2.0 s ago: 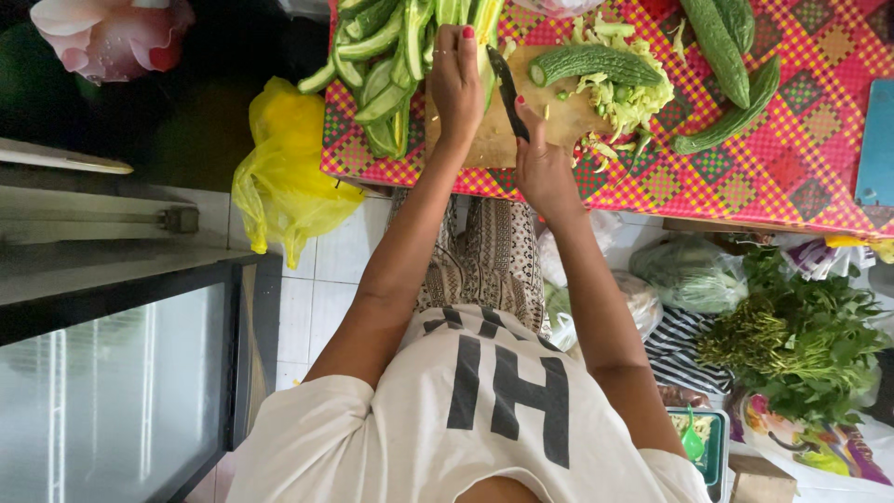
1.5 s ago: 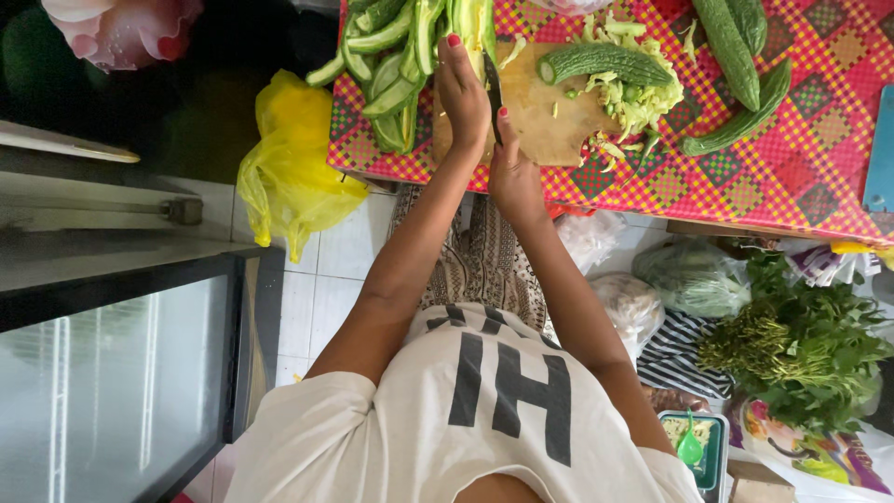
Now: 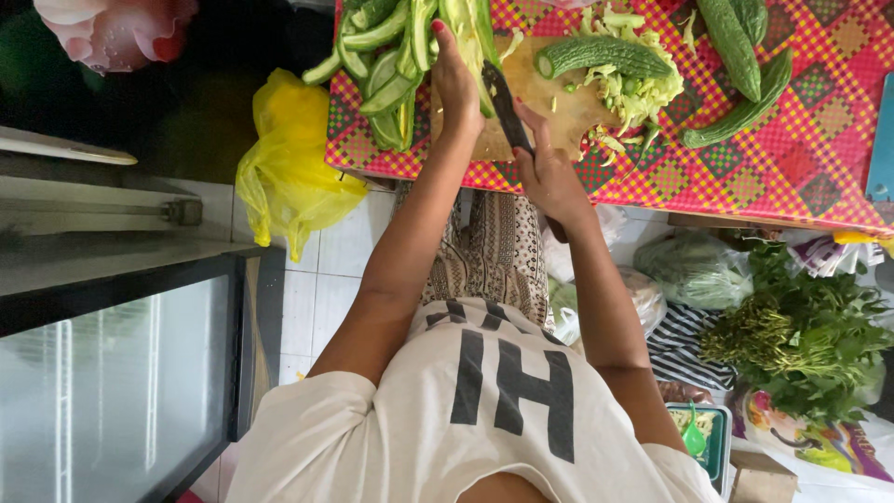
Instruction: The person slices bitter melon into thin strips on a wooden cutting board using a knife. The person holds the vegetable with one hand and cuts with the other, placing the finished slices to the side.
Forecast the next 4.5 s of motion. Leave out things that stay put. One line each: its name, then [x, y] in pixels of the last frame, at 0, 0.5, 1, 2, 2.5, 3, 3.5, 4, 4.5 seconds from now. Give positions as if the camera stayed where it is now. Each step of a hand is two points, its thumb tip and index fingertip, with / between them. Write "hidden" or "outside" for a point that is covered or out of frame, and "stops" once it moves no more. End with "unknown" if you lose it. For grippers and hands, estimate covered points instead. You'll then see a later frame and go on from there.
dark-bladed kitchen knife: [517, 134] [513, 104] [501, 123] [503, 124] [544, 113] [561, 89] [567, 90] [615, 70] [624, 79]
halved bitter melon: [472, 45] [485, 51] [470, 28] [474, 32] [505, 50] [527, 43] [520, 51] [582, 55] [588, 72]
left hand: [435, 27]/[450, 25] [454, 34]/[455, 23] [464, 25]/[480, 39] [454, 21]/[480, 29] [481, 12]/[500, 8] [520, 17]/[532, 21] [508, 22]/[516, 21] [549, 67]/[551, 40] [552, 63]/[552, 47]
right hand: [521, 149]/[525, 101] [515, 136]/[524, 91] [500, 142]/[512, 97] [499, 140]/[513, 94] [526, 122]/[569, 75] [529, 89]/[541, 79] [532, 98]/[549, 80] [584, 49]/[588, 53] [582, 69]/[590, 74]

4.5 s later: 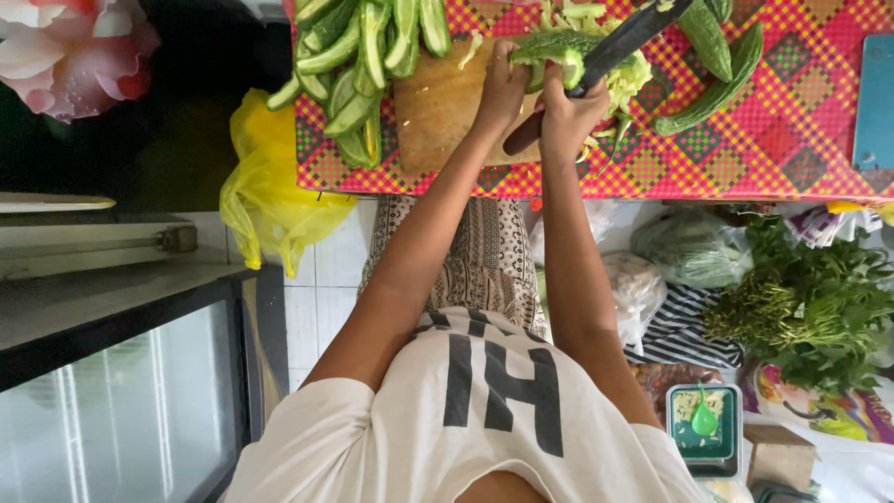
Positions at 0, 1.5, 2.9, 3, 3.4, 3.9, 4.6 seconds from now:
dark-bladed kitchen knife: [594, 68] [611, 75] [619, 79] [616, 78] [700, 68] [735, 90] [716, 93]
halved bitter melon: [559, 63] [570, 71] [578, 78] [576, 77] [624, 77] [658, 95] [645, 100]
left hand: [522, 57]/[521, 41] [543, 74]/[536, 54] [551, 92]/[542, 99] [548, 95]/[542, 104] [542, 71]/[540, 68] [603, 35]/[589, 1] [571, 130]/[563, 124]
right hand: [551, 62]/[558, 66] [573, 70]/[579, 70] [578, 76]/[590, 77] [576, 75]/[589, 77] [660, 58]/[657, 66] [710, 73]/[700, 80] [692, 75]/[683, 83]

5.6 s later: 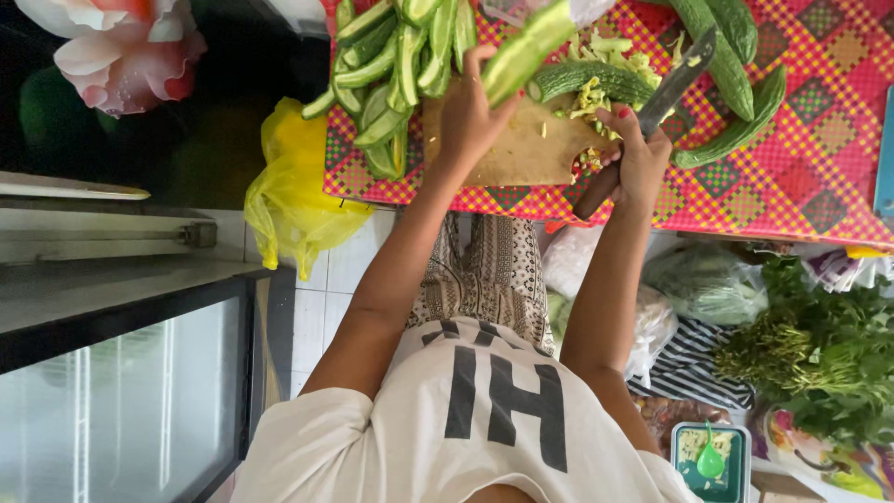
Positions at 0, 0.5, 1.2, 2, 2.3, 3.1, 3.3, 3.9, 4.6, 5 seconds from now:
dark-bladed kitchen knife: [651, 119] [646, 162] [620, 178] [598, 155] [587, 150] [574, 125] [576, 133] [594, 116] [632, 189] [567, 139]
halved bitter melon: [525, 53] outside outside outside outside outside outside hidden hidden hidden
curved bitter melon with trimmed end: [592, 78] [592, 78] [605, 85] [539, 103] [541, 93] [536, 94] [528, 91] [535, 58] [511, 79] [533, 89]
left hand: [521, 92]/[491, 49] outside [563, 104]/[575, 51] [491, 125]/[502, 83] [497, 129]/[505, 84] [492, 131]/[505, 83] [506, 132]/[493, 89] [536, 78]/[521, 67] [518, 51]/[525, 57] [514, 58]/[536, 65]
right hand: [626, 110]/[617, 110] [623, 159]/[616, 153] [615, 178]/[632, 172] [592, 163]/[607, 135] [582, 162]/[599, 131] [564, 131]/[572, 120] [573, 128]/[589, 97] [574, 116]/[594, 94] [617, 194]/[638, 167] [540, 150]/[549, 127]

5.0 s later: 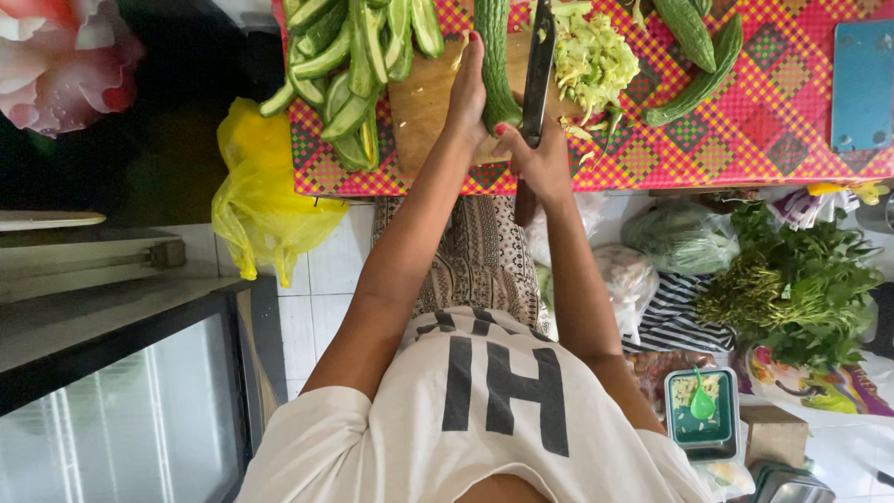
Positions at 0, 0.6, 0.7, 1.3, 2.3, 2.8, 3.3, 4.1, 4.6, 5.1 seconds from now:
dark-bladed kitchen knife: [534, 112] [550, 112] [554, 110] [585, 88] [527, 109] [515, 112] [535, 105] [557, 108] [523, 104] [531, 91]
curved bitter melon with trimmed end: [494, 63] [489, 65] [489, 66] [504, 71] [485, 36] [486, 44] [505, 58] [520, 86] [493, 47] [513, 85]
left hand: [471, 33]/[493, 38] [509, 40]/outside [503, 32]/outside [519, 59]/[511, 7] outside outside outside outside outside outside
right hand: [509, 126]/[515, 101] [519, 115]/[521, 99] [526, 114]/[527, 96] [566, 101]/[583, 68] [522, 134]/[535, 66] [509, 130]/[532, 72] [516, 152]/[538, 88] [529, 152]/[523, 156] [508, 128]/[514, 85] [510, 142]/[505, 119]

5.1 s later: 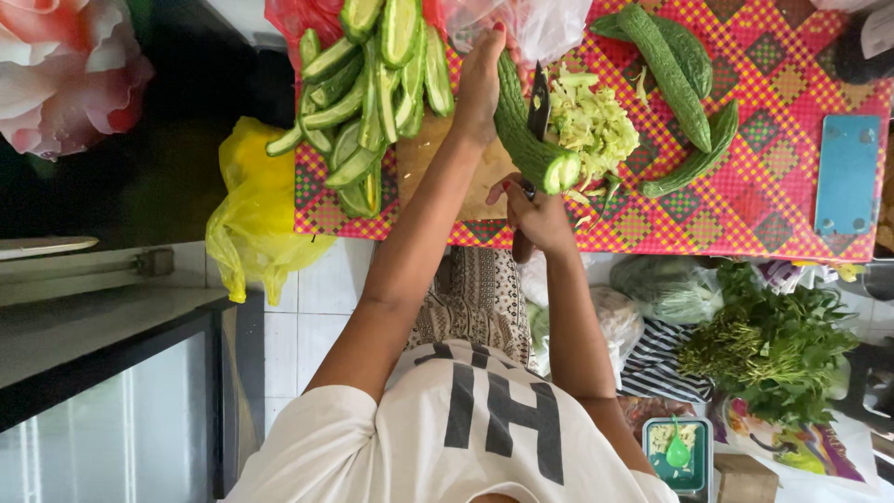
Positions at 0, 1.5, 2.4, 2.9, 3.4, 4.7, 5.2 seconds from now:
dark-bladed kitchen knife: [535, 140] [538, 148] [526, 160] [525, 159] [507, 162] [556, 100] [524, 135]
curved bitter melon with trimmed end: [518, 133] [540, 178] [510, 104] [506, 94] [493, 94] [516, 106] [463, 29]
left hand: [500, 32]/[511, 48] [491, 65]/[539, 61] [527, 113]/[512, 67] [524, 91]/[504, 36] [508, 83]/[478, 18] [449, 139]/[488, 118] [454, 34]/[483, 23]
right hand: [511, 186]/[508, 164] [516, 177]/[552, 133] [517, 177]/[545, 168] [523, 179]/[547, 170] [500, 173]/[520, 166] [519, 111]/[532, 103] [522, 148]/[530, 144]

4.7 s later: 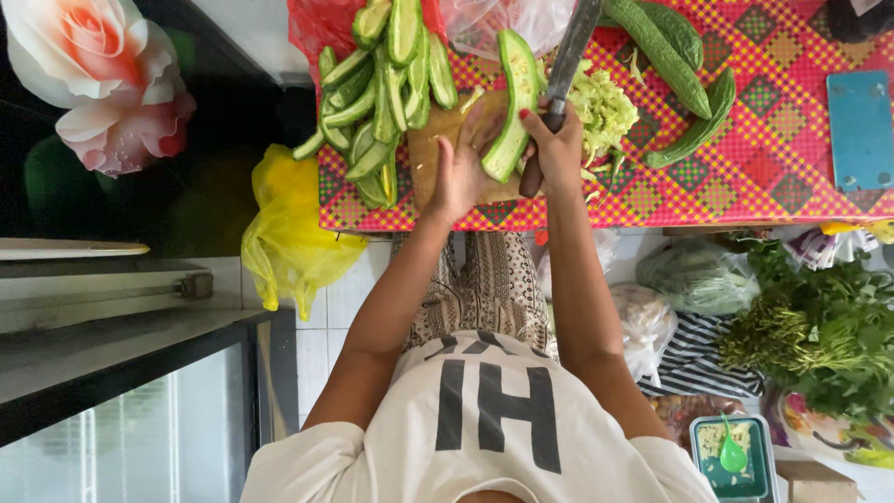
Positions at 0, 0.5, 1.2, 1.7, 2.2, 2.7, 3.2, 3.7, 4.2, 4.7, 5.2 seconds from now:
dark-bladed kitchen knife: [556, 98] [528, 132] [510, 134] [509, 133] [499, 136] [500, 147] [496, 147] [502, 158] [484, 165] [556, 155] [570, 128]
curved bitter melon with trimmed end: [518, 106] [464, 45] [458, 31] [457, 29] [435, 29] [428, 39] [430, 47] [432, 47] [421, 65] [466, 58] [544, 63]
left hand: [457, 141]/[493, 120] [456, 48]/[482, 39] [440, 35]/[444, 22] [443, 37]/[446, 23] [428, 48]/[442, 29] [418, 49]/[450, 40] [421, 60]/[448, 51] [415, 56]/[463, 60] [431, 63]/[458, 85] [472, 57]/[485, 57] [554, 89]/[546, 69]
right hand: [522, 112]/[534, 104] [528, 144]/[535, 140] [512, 155]/[523, 142] [513, 158]/[521, 148] [504, 162]/[510, 154] [502, 166]/[511, 149] [500, 175]/[506, 159] [503, 175]/[511, 159] [486, 178]/[494, 165] [529, 167]/[543, 149] [545, 128]/[547, 129]

